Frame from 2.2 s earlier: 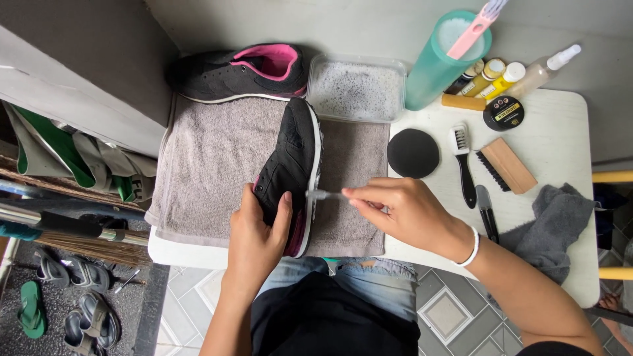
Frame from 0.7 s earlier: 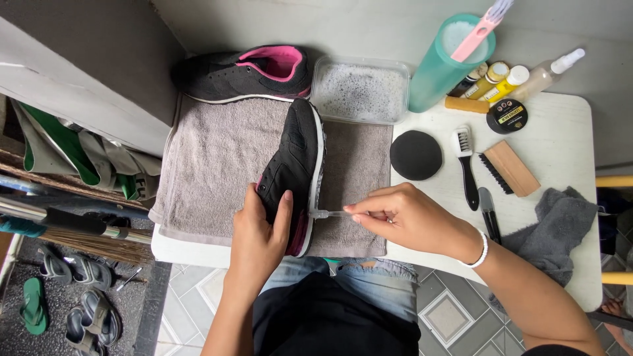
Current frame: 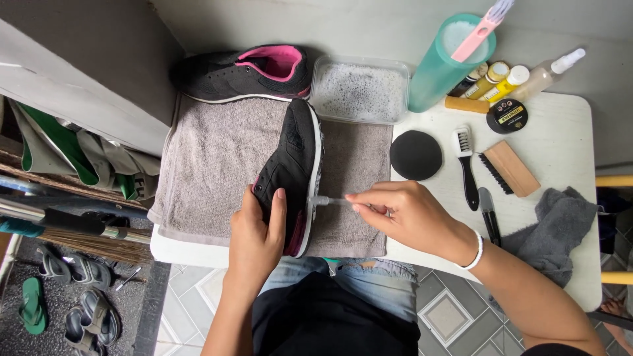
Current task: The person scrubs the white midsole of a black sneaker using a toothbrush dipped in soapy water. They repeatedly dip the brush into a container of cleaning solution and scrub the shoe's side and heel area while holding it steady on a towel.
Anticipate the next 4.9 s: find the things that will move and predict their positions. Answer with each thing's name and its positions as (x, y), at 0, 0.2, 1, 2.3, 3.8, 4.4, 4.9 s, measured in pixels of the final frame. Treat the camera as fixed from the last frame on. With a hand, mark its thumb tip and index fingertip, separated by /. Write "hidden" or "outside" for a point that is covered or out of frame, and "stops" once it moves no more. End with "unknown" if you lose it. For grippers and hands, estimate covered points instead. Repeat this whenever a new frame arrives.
clear toothbrush: (349, 202) (351, 202) (394, 104) (346, 211) (344, 213) (349, 193) (354, 177)
left hand: (276, 188)/(271, 210) (279, 191)/(272, 210) (289, 200)/(278, 198) (283, 191)/(271, 208) stops
right hand: (360, 205)/(350, 204) (361, 207)/(350, 207) (403, 110)/(412, 127) (357, 213)/(346, 215) (355, 215)/(346, 215) (359, 198)/(350, 196) (362, 183)/(352, 178)

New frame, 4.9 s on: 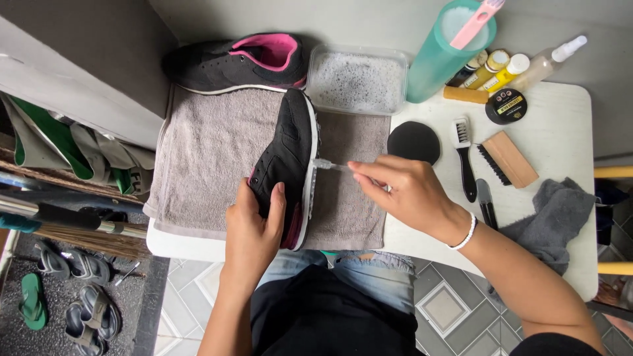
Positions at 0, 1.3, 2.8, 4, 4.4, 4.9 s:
clear toothbrush: (351, 169) (347, 180) (345, 187) (340, 208) stops
right hand: (359, 175)/(350, 171) (356, 184)/(348, 186) (353, 194)/(346, 195) (349, 209)/(341, 213) (350, 206)/(339, 208) (347, 211)/(337, 212)

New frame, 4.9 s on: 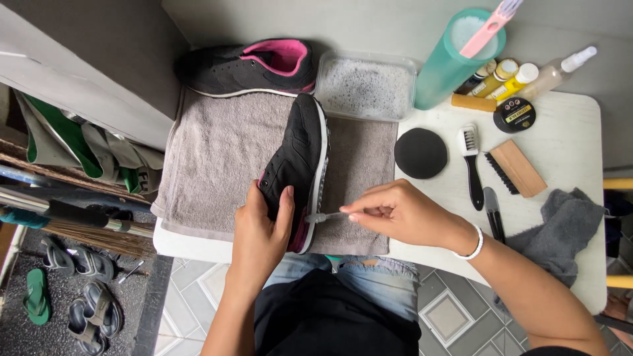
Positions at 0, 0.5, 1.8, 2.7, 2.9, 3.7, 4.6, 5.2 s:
clear toothbrush: (344, 214) (349, 194) (349, 194) (355, 180) (352, 187) (361, 172) (400, 101) (395, 121)
right hand: (353, 216)/(344, 217) (359, 198)/(347, 197) (359, 196)/(349, 196) (362, 185)/(351, 180) (361, 189)/(350, 187) (372, 178)/(360, 173) (402, 102)/(408, 115) (403, 128)/(396, 127)

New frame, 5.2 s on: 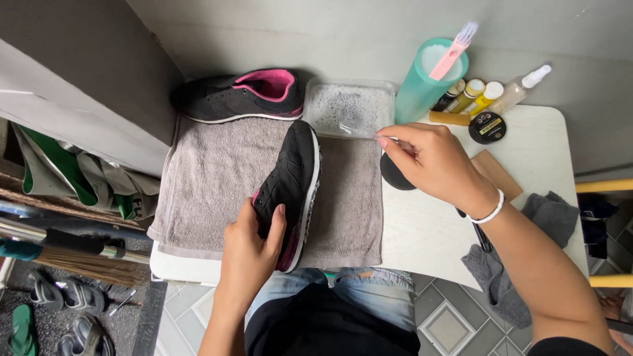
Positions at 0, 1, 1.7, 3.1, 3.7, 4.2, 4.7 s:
clear toothbrush: (377, 136) (346, 183) (350, 177) (352, 174) (354, 163) (357, 168) (356, 170)
right hand: (384, 142)/(378, 142) (354, 188)/(345, 180) (357, 181)/(347, 175) (357, 179)/(349, 171) (364, 166)/(356, 164) (365, 172)/(356, 170) (364, 176)/(355, 175)

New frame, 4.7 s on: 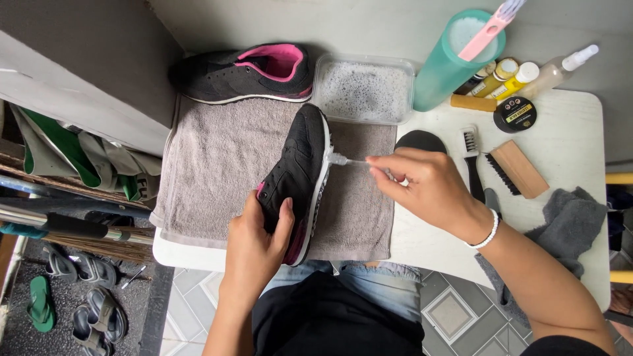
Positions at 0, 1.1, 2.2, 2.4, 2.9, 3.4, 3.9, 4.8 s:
black and pink sneaker: (297, 182) (296, 185) (285, 189) stops
clear toothbrush: (368, 163) (353, 202) (370, 173) (357, 186) (358, 185) (360, 177) (362, 175) (374, 151)
left hand: (289, 202)/(275, 220) (283, 200)/(270, 223) (257, 199)/(248, 212) (256, 199)/(247, 212) (262, 201)/(243, 215) stops
right hand: (376, 169)/(367, 169) (361, 208)/(354, 208) (381, 179)/(370, 172) (369, 190)/(359, 186) (368, 187)/(359, 180) (368, 183)/(361, 175) (371, 180)/(362, 171) (384, 156)/(378, 147)

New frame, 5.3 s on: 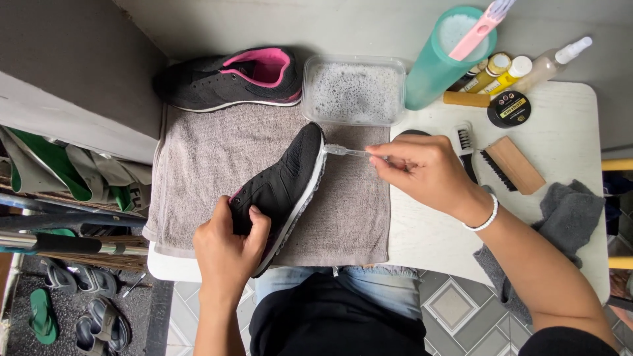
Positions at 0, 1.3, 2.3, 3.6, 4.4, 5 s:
clear toothbrush: (366, 154) (365, 157) (384, 146) (377, 165) (379, 166) (375, 175)
left hand: (255, 211)/(238, 224) (255, 211)/(239, 224) (242, 214)/(223, 233) (242, 204)/(234, 214) stops
right hand: (375, 159)/(369, 150) (374, 162)/(365, 153) (391, 152)/(386, 142) (387, 171)/(377, 166) (388, 171)/(379, 167) (385, 181)/(376, 178)

